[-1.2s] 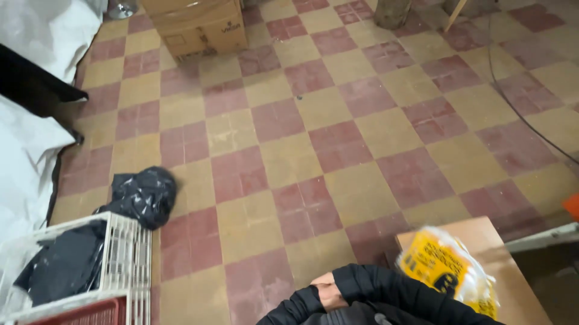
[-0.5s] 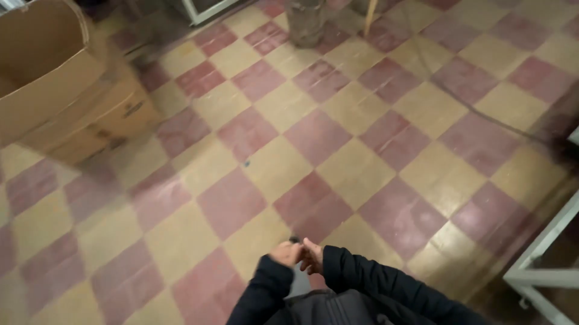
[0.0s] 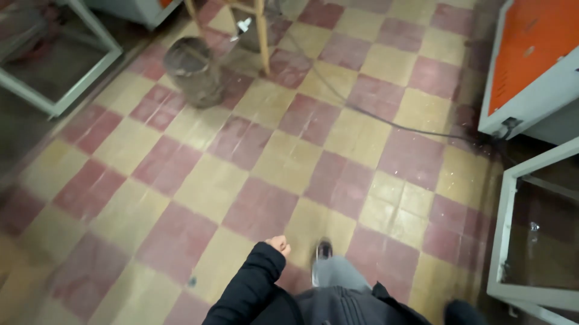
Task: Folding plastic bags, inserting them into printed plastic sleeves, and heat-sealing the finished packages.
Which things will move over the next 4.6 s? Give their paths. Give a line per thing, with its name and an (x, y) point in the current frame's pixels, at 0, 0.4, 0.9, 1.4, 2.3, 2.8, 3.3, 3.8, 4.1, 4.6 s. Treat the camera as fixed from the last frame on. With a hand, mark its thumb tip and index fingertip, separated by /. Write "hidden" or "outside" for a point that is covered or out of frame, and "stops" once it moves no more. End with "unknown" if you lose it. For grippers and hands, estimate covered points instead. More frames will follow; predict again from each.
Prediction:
left hand: (290, 243)/(281, 246) (312, 150)/(307, 154) outside outside outside outside outside outside outside outside
right hand: (353, 233)/(353, 241) (365, 135)/(369, 146) (358, 46)/(364, 56) outside/(374, 6) outside outside outside outside outside outside

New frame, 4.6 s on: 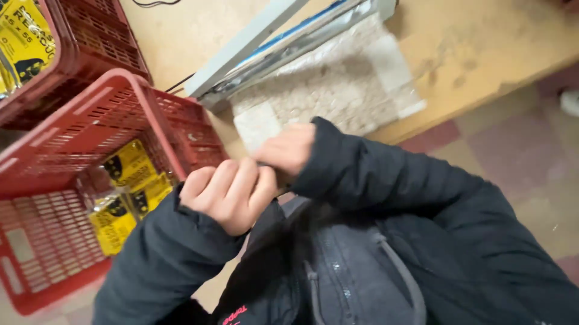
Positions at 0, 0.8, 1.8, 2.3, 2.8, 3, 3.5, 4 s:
yellow packet of trash bags: (190, 133) (356, 100) (341, 52) (340, 49) (334, 46) stops
yellow packet of trash bags: hidden (303, 120) (280, 93) (279, 91) (274, 80) stops
grey heat sealer lever with black handle: (271, 20) (271, 20) (271, 20) (271, 20) (302, 46) (300, 58) (299, 72) (296, 74)
left hand: (257, 181)/(259, 171) (276, 104)/(275, 99) (320, 103)/(297, 71) (316, 102)/(295, 71) (327, 105)/(319, 84) (315, 110)/(308, 99) (310, 126)/(295, 141) (307, 119)/(293, 133)
right hand: (270, 179)/(259, 161) (376, 69)/(376, 67) (334, 98)/(321, 62) (331, 96)/(320, 60) outside outside outside outside

